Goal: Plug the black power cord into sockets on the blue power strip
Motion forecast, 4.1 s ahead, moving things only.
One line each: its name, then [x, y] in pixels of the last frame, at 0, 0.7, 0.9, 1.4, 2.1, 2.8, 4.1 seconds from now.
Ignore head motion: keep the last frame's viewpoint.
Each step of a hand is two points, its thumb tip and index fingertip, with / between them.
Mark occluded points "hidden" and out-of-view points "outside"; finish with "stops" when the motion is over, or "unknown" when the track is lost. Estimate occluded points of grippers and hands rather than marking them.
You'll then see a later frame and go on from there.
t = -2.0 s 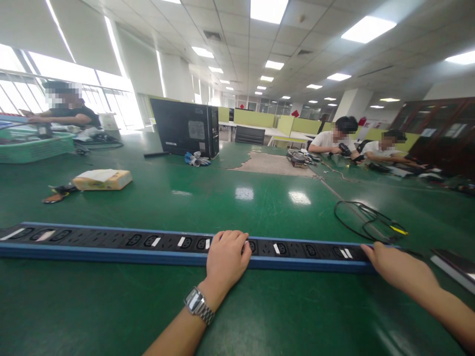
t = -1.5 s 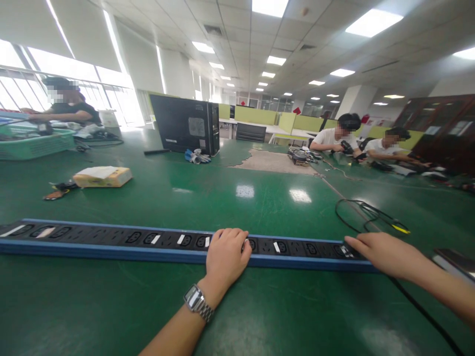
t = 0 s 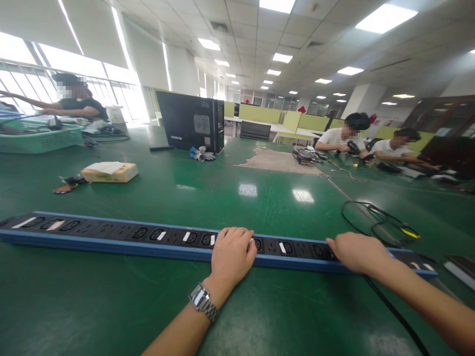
black power cord with plug: [381, 296] [344, 287] [331, 284] [306, 285] [291, 293] [292, 296] [211, 294]
left hand: [253, 240]/[257, 235] [253, 240]/[256, 236] [254, 240]/[256, 236] [254, 240]/[256, 236] [254, 241]/[256, 236] [282, 260]/[280, 283] [220, 238]/[222, 261]

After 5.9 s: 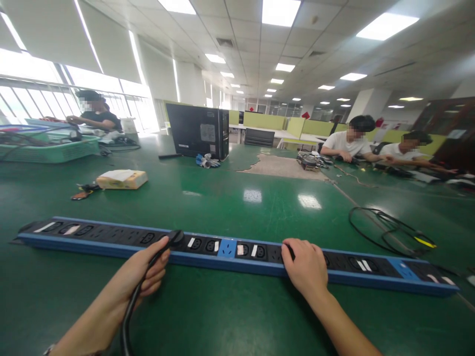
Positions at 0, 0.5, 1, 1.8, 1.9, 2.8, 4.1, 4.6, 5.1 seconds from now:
black power cord with plug: [136, 295] [139, 293] [142, 292] [148, 286] stops

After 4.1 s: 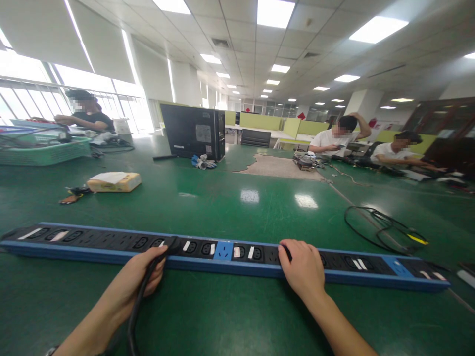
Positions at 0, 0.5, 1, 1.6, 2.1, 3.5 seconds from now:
left hand: [173, 245]/[156, 269] [170, 246]/[169, 262] [172, 245]/[171, 234] [173, 246]/[173, 233] [165, 244]/[164, 228] [172, 246]/[172, 235]

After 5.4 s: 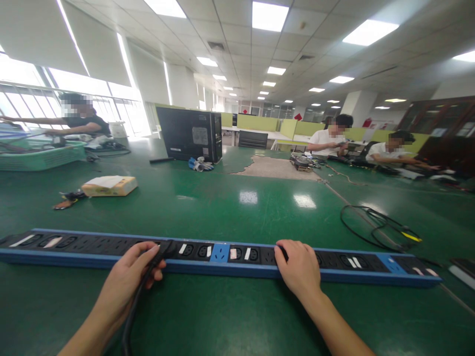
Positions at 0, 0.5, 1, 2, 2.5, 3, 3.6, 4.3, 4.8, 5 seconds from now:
black power cord with plug: [137, 295] [137, 294] [137, 294] [468, 318] outside outside [474, 326] [458, 321] [457, 322] [457, 328]
left hand: [166, 246]/[161, 249] [165, 248]/[159, 260] [167, 247]/[161, 263] [270, 262]/[270, 260] [245, 257]/[242, 244] stops
right hand: [279, 247]/[277, 247] [280, 247]/[277, 247] [279, 248]/[276, 247] [389, 249]/[378, 246] [395, 259]/[394, 254] [390, 258]/[392, 258] [383, 255]/[385, 257] [373, 256]/[379, 255] [377, 259]/[381, 260] [375, 260]/[379, 260]

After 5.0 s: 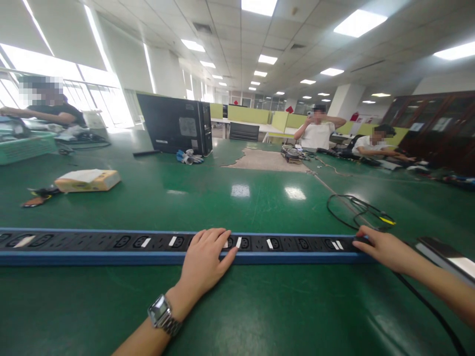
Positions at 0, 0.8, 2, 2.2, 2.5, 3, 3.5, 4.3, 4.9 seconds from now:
black power cord with plug: [417, 294] [378, 286] [313, 283] [307, 284] [295, 292] [292, 290] [294, 289] [286, 290] [274, 284]
left hand: [235, 247]/[233, 233] [234, 248]/[232, 234] [234, 248]/[232, 234] [235, 248]/[232, 234] [234, 249]/[232, 234] [234, 248]/[232, 234] [234, 249]/[233, 234] [234, 248]/[233, 234] [238, 257]/[240, 249]
right hand: [354, 242]/[358, 243] [319, 235]/[323, 240] [265, 229]/[267, 234] [261, 230]/[265, 237] [260, 230]/[263, 232] [258, 230]/[262, 230] [260, 227]/[263, 230] [259, 232]/[263, 236] [269, 234]/[264, 240]

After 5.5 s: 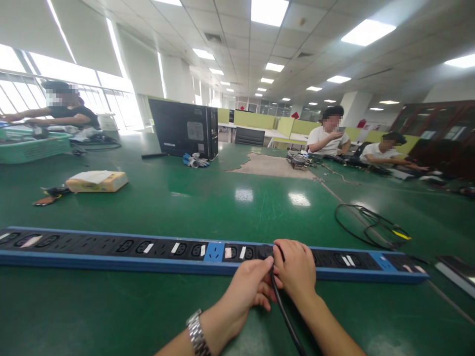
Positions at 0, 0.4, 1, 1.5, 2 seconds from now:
black power cord with plug: [280, 300] [285, 288] [201, 305] [208, 308] [211, 311]
left hand: [274, 256]/[278, 272] [272, 239]/[279, 251] [214, 244]/[213, 270] [218, 246]/[212, 275] [218, 248]/[215, 276]

